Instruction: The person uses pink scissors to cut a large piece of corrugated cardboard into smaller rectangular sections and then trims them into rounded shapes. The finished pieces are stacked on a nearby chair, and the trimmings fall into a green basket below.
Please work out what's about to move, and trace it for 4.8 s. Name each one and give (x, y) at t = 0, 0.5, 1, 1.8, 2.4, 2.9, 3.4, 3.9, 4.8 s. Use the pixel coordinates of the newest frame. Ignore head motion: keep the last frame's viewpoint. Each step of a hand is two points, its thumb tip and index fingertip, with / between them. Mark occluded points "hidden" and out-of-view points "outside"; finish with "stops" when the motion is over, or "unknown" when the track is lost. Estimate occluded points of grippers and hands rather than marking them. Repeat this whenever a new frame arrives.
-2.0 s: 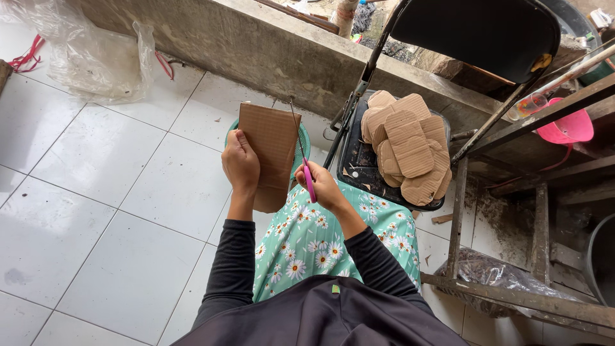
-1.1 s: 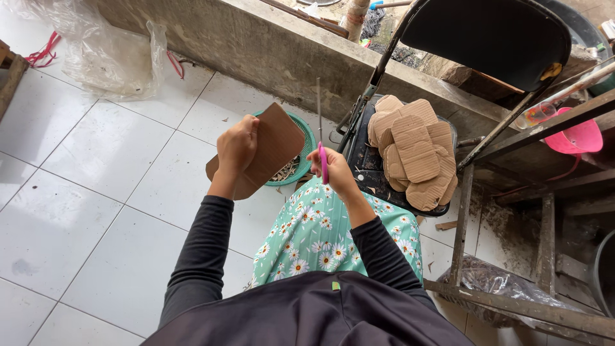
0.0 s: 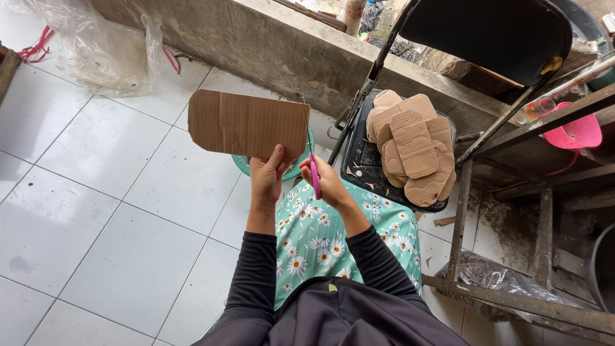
pink-handled scissors: (312, 158) (315, 157) (310, 156) (288, 156) (287, 155) (289, 157) (292, 151) (289, 147) (335, 172)
corrugated cardboard piece: (249, 126) (248, 123) (237, 104) (239, 130) (234, 136) (233, 139) (231, 129) (229, 132) (277, 114)
left hand: (276, 147)/(276, 137) (278, 147)/(278, 138) (260, 144)/(259, 132) (262, 137)/(268, 141) (259, 139)/(267, 143) (261, 140)/(269, 145) (261, 140)/(266, 142) (262, 142)/(266, 143) (269, 148)/(270, 138)
right hand: (302, 167)/(302, 169) (307, 165)/(308, 173) (303, 163)/(305, 171) (279, 167)/(281, 166) (275, 172)/(290, 166) (282, 168)/(284, 170) (281, 163)/(290, 170) (285, 156)/(283, 159) (324, 181)/(322, 182)

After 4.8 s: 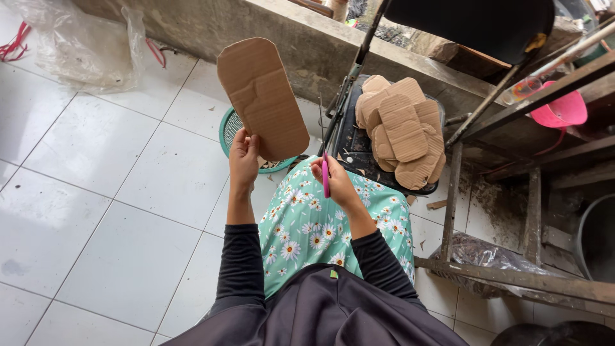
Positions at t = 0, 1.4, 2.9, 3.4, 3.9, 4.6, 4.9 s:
pink-handled scissors: (324, 156) (399, 197) (334, 137) (340, 138) (348, 144) (356, 163) (336, 172)
corrugated cardboard piece: (262, 99) (358, 176) (298, 118) (300, 120) (295, 123) (289, 120) (280, 130)
left hand: (256, 135)/(257, 124) (314, 174)/(318, 166) (295, 162)/(291, 150) (289, 165)/(287, 152) (276, 167)/(275, 151) (237, 148)/(252, 135) (319, 177)/(316, 158)
right hand: (313, 165)/(312, 166) (379, 192)/(381, 194) (326, 145)/(323, 150) (334, 148)/(331, 158) (343, 154)/(341, 163) (350, 175)/(346, 184) (327, 185)/(328, 190)

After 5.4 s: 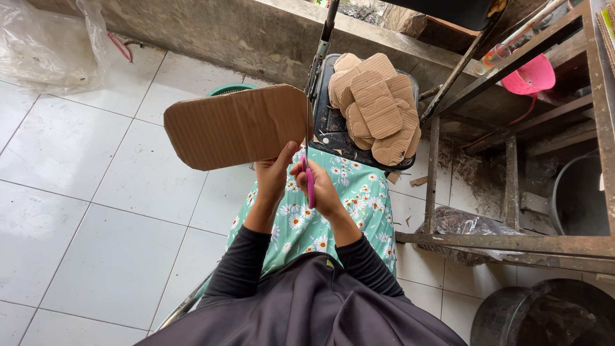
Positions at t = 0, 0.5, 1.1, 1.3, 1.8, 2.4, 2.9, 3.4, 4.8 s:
pink-handled scissors: (307, 161) (315, 159) (318, 160) (319, 161) (318, 162) (306, 161) (281, 141) (266, 133) (386, 217)
corrugated cardboard piece: (238, 127) (246, 128) (250, 124) (247, 124) (242, 103) (231, 85) (215, 70) (203, 78) (311, 102)
left hand: (291, 145)/(292, 144) (297, 149)/(298, 152) (295, 160)/(295, 154) (294, 159)/(294, 153) (272, 153)/(271, 138) (256, 141)/(237, 115) (231, 125)/(216, 97) (221, 124)/(203, 98) (311, 125)/(311, 125)
right hand: (295, 175)/(294, 175) (304, 172)/(299, 175) (307, 171)/(303, 176) (307, 170)/(306, 178) (308, 176)/(312, 183) (298, 173)/(302, 182) (276, 153)/(279, 163) (261, 141)/(265, 154) (371, 213)/(380, 218)

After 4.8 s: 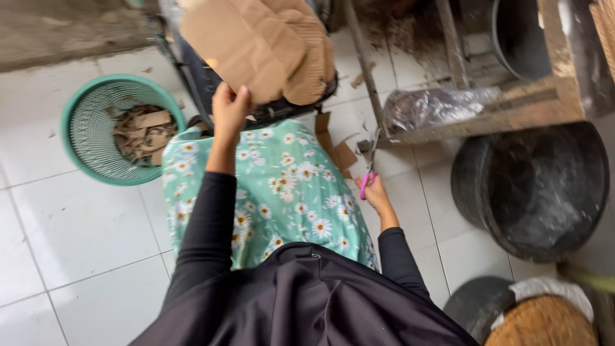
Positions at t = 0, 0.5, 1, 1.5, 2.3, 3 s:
pink-handled scissors: (370, 170) (355, 182) (352, 124) (350, 71) outside outside
corrugated cardboard piece: (234, 48) (211, 4) (255, 11) stops
cardboard offcut strips: (336, 150) (336, 150) (336, 150) (336, 150) (361, 157) (360, 178)
left hand: (244, 88)/(244, 86) (236, 39)/(219, 37) (367, 141)/(362, 118) (354, 77)/(356, 83) (377, 23)/(374, 2) (417, 68)/(422, 55)
right hand: (351, 170)/(364, 170) (346, 176)/(356, 184) (338, 146)/(346, 138) (367, 127)/(378, 124) (358, 144)/(365, 139) (350, 164)/(364, 166)

